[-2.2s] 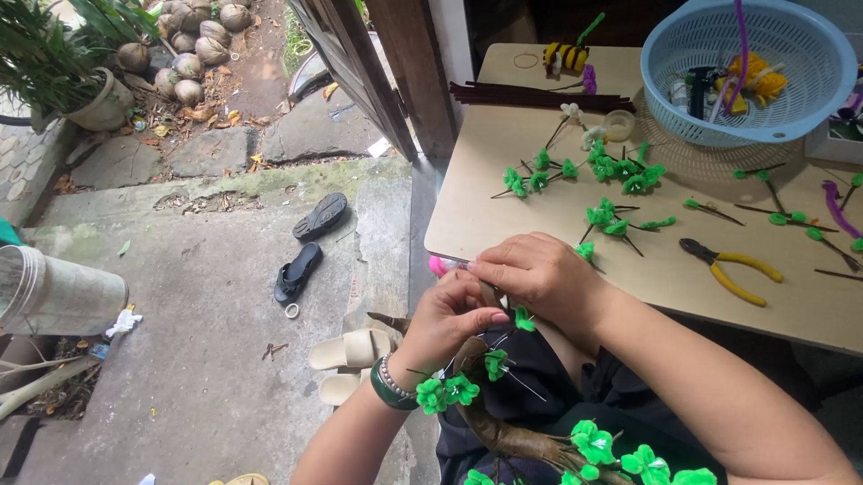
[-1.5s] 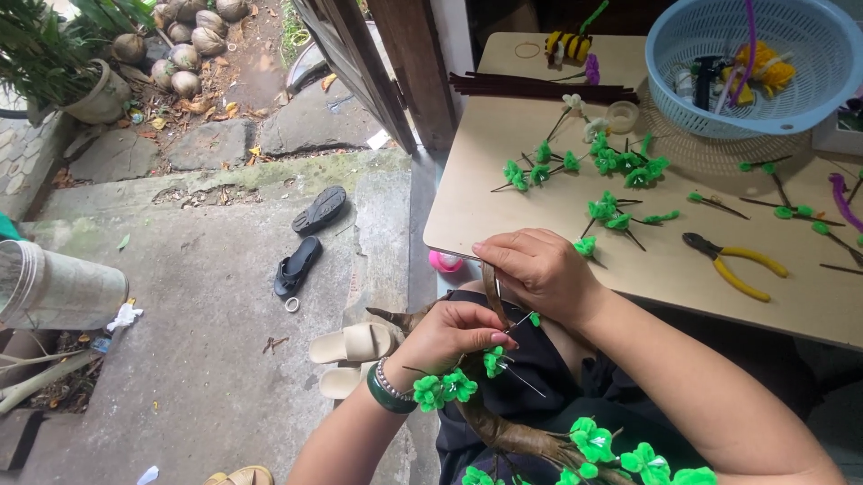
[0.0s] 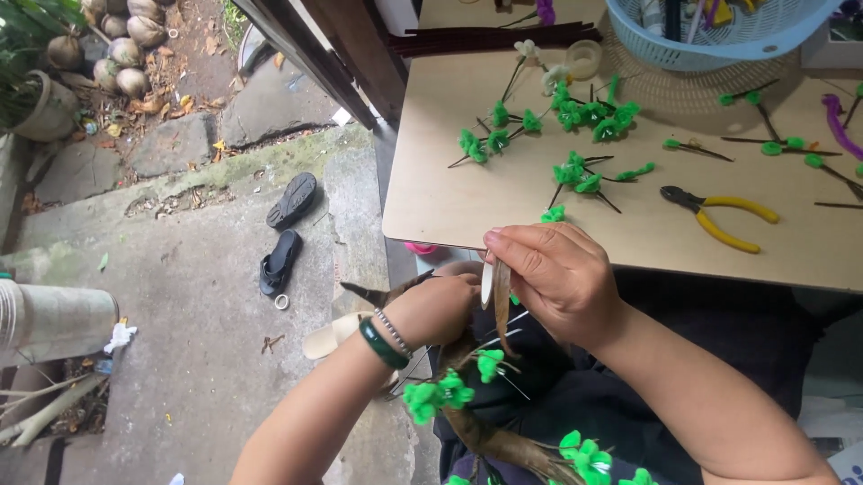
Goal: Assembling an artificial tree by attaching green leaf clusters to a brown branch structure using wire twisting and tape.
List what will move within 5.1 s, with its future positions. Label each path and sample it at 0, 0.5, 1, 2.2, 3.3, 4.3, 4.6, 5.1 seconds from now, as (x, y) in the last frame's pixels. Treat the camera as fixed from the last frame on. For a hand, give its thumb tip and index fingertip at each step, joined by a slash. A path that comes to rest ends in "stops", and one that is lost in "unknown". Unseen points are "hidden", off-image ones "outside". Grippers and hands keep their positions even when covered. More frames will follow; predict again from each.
brown floral tape roll: (494, 282) (501, 266) (508, 238) (509, 261) (503, 276) (556, 283) (574, 285) (514, 287)
small green leaf sprig on wire: (515, 299) (515, 299) (515, 299) (515, 299) (515, 299) (536, 285) (543, 280) (498, 275)
left hand: (479, 313)/(483, 311) (478, 317)/(487, 295) (484, 247)/(477, 242) (492, 266)/(489, 247) (499, 280)/(493, 243) (492, 309)/(498, 304) (485, 305)/(487, 306) (483, 312)/(481, 307)
right hand: (502, 261)/(485, 242) (515, 235)/(496, 220) (527, 208)/(509, 203) (525, 261)/(515, 224) (510, 282)/(514, 289) (510, 305)/(513, 304) (539, 313)/(541, 313) (496, 306)/(494, 305)

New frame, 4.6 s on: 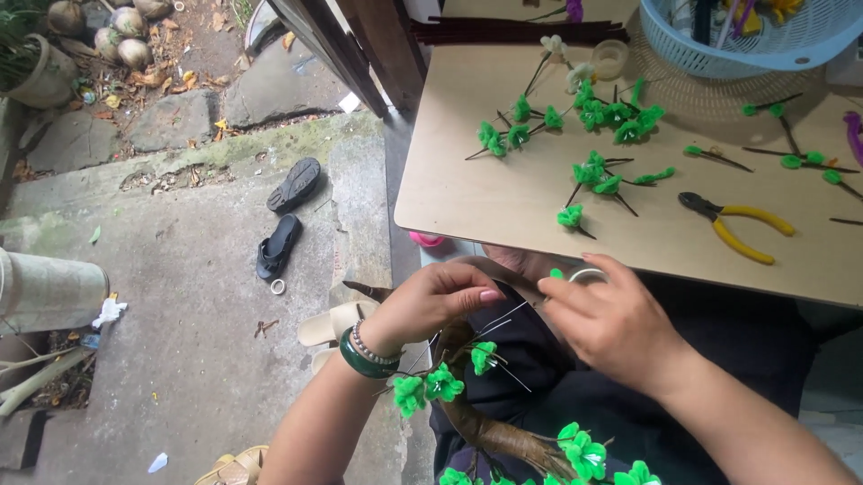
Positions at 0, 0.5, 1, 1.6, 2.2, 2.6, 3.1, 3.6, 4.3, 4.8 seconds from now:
brown floral tape roll: (587, 282) (531, 279) (537, 267) (532, 294) (527, 320) (526, 321) (535, 347) (525, 352) (514, 357) (510, 358)
small green leaf sprig on wire: (557, 275) (515, 266) (518, 261) (493, 254) (503, 276) (513, 273) (525, 306) (523, 305) (523, 307) (526, 313)
left hand: (498, 296)/(499, 298) (495, 303)/(493, 298) (502, 306)/(497, 299) (479, 285)/(471, 283) (490, 309)/(487, 302) (505, 294)/(501, 290) (504, 324)/(505, 331) (501, 332)/(499, 331) (504, 331)/(498, 330) (505, 344)/(501, 337)
right hand: (550, 308)/(551, 308) (511, 297)/(509, 295) (510, 290)/(506, 286) (519, 300)/(521, 293) (498, 300)/(502, 296) (500, 295)/(509, 296) (520, 330)/(516, 326) (511, 332)/(512, 327) stops

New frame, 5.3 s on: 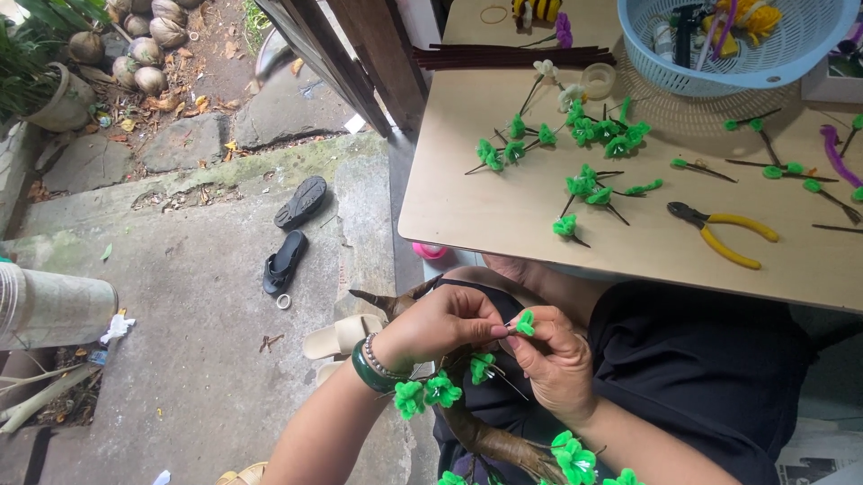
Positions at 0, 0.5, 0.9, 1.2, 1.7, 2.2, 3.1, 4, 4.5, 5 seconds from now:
brown floral tape roll: hidden hidden hidden hidden (529, 362) (534, 386) (542, 427) (546, 252) (440, 354) (515, 418)
small green leaf sprig on wire: (525, 323) (527, 322) (525, 318) (521, 323) (514, 324) (523, 328) (537, 343) (545, 359) (536, 347) (527, 335)
left hand: (507, 331)/(496, 336) (506, 332)/(510, 327) (506, 343)/(504, 340) (504, 339)/(497, 346) (493, 337)/(488, 344) (504, 340)/(497, 347) (514, 353)/(504, 360) (522, 372)/(514, 371) (509, 365)/(498, 356) (506, 349)/(510, 355)
right hand: (511, 338)/(513, 332) (515, 332)/(513, 328) (511, 337)/(513, 336) (517, 350)/(518, 346) (533, 353)/(512, 340) (524, 386)/(539, 316) (539, 413)/(539, 409) (539, 284)/(547, 272) (462, 367)/(470, 382) (515, 414)/(527, 429)

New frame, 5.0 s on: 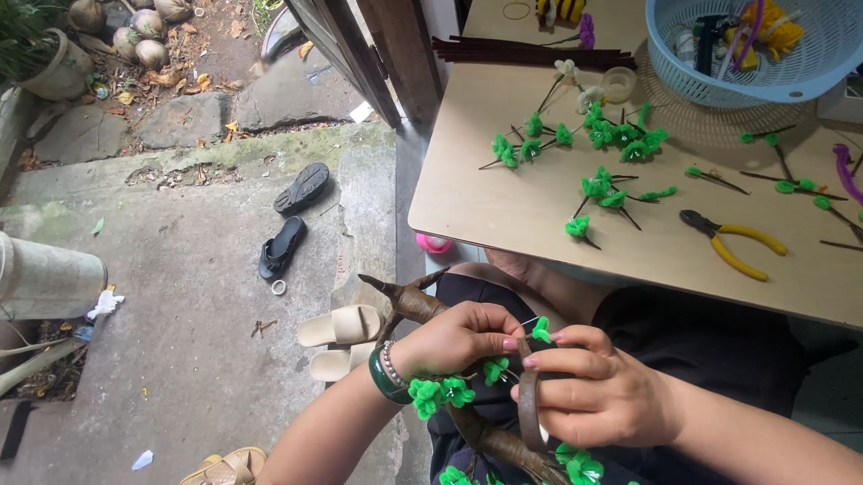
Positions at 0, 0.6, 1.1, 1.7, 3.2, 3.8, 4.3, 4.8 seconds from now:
brown floral tape roll: (533, 410) (526, 404) (549, 390) (574, 407) (531, 299) (592, 420) (572, 352) hidden
small green leaf sprig on wire: (541, 330) (533, 343) (528, 321) (526, 319) (539, 345) (528, 324) (537, 352) (532, 344)
left hand: (519, 343)/(522, 349) (507, 355)/(513, 354) (514, 341)/(509, 338) (512, 341)/(506, 337) (514, 361)/(510, 360) (505, 337)/(506, 339) (508, 352)/(508, 357) (510, 346)/(501, 351)
right hand: (533, 405)/(544, 420) (542, 385)/(542, 398) (551, 386)/(550, 399) (549, 403)/(532, 368) (517, 280)/(499, 284) (562, 403)/(527, 407) (560, 342)/(530, 334) (535, 304)/(537, 314)

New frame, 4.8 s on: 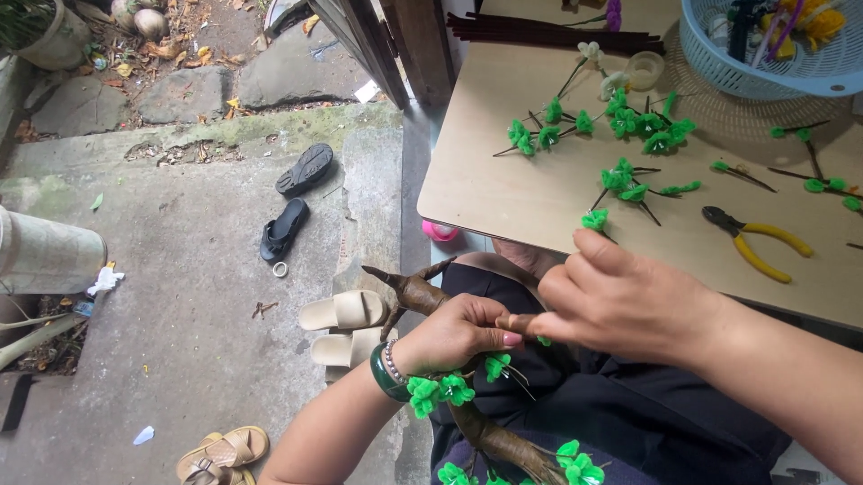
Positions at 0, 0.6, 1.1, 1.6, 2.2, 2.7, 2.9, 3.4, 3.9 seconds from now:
brown floral tape roll: hidden hidden hidden hidden (642, 323) (601, 348) (589, 373) (586, 364) (580, 348)
small green leaf sprig on wire: (543, 339) (542, 340) (534, 318) (530, 314) (529, 313) (530, 319) (538, 328) (537, 325) (535, 316)
left hand: (521, 340)/(511, 346) (511, 342)/(512, 348) (516, 326)/(502, 335) (513, 322)/(500, 331) (513, 322)/(501, 331) (513, 329)/(500, 335) (520, 337)/(508, 341) (519, 337)/(515, 340) (520, 327)/(508, 332)
right hand: (551, 300)/(552, 310) (577, 343)/(555, 345) (582, 365)/(558, 340) (605, 359)/(605, 348) (636, 353)/(635, 338) (611, 375)/(600, 371) (597, 396)/(582, 382) (541, 348)/(524, 337) (557, 387)/(547, 382)

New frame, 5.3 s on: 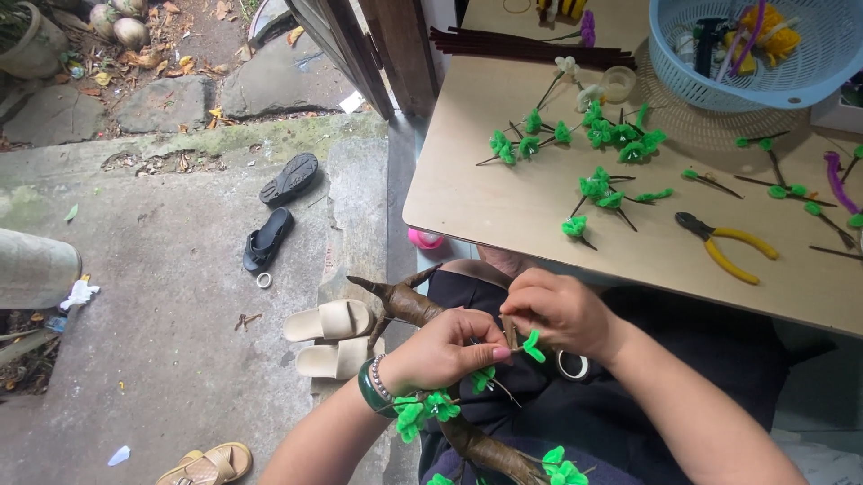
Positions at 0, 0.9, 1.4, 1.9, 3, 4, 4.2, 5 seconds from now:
left hand: (509, 353)/(503, 360) (515, 345)/(509, 355) (511, 344)/(502, 355) (513, 358)/(498, 359) (490, 367)/(488, 363) (498, 358)/(497, 358) stops
right hand: (508, 313)/(504, 310) (549, 358)/(541, 361) (540, 380)/(535, 377) (516, 408)/(498, 385) (526, 351)/(510, 347) (517, 340)/(512, 340) (513, 339)/(519, 342) (507, 360)/(517, 332)

